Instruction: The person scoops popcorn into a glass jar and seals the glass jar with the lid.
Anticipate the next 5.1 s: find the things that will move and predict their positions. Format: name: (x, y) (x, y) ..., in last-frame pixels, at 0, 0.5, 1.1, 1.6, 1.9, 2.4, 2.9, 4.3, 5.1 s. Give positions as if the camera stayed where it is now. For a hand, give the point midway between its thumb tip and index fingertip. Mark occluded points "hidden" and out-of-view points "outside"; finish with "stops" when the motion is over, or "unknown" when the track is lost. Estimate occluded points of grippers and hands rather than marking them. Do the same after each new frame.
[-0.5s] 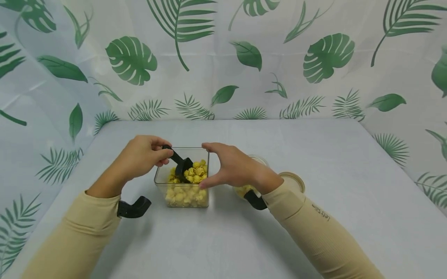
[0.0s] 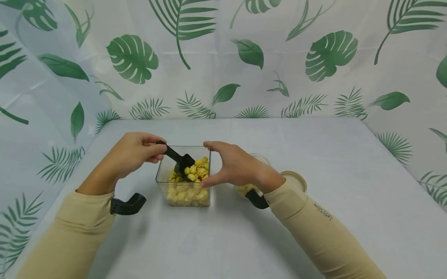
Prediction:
black plastic scoop: (182, 161) (185, 164) (183, 158) (177, 158) (182, 159) (179, 159) (179, 159) (171, 152) (201, 144)
scoopful of yellow popcorn: (196, 170) (196, 172) (194, 164) (190, 165) (194, 165) (193, 166) (193, 166) (184, 155) (214, 148)
left hand: (176, 146) (178, 148) (168, 146) (158, 147) (165, 149) (162, 149) (163, 150) (150, 144) (179, 133)

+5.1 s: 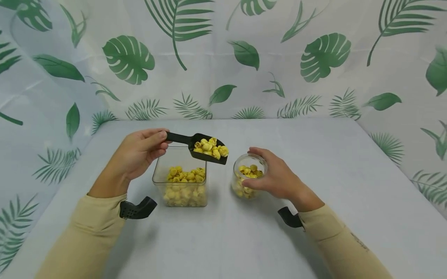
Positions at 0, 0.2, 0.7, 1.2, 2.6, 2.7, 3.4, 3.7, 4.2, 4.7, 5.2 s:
black plastic scoop: (197, 144) (205, 144) (220, 148) (227, 150) (191, 146) (186, 147) (172, 161) (173, 164) (180, 164) stops
scoopful of yellow popcorn: (210, 148) (218, 148) (231, 152) (235, 156) (251, 168) stops
left hand: (176, 133) (184, 133) (200, 134) (209, 134) (169, 129) (163, 128) (158, 139) (163, 141) (155, 138) (197, 137) (253, 157)
right hand: (252, 165) (253, 165) (253, 165) (254, 165) (253, 165) (253, 165) (253, 165) (254, 165) (265, 165) (287, 168) (291, 178)

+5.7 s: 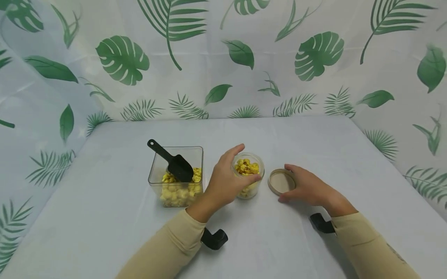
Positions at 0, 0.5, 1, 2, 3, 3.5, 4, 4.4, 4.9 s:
round beige jar lid: (282, 182) (276, 180) (263, 162) (245, 163) (250, 165) stops
right hand: (288, 181) (281, 177) (268, 160) (247, 162) (262, 169) (256, 169) stops

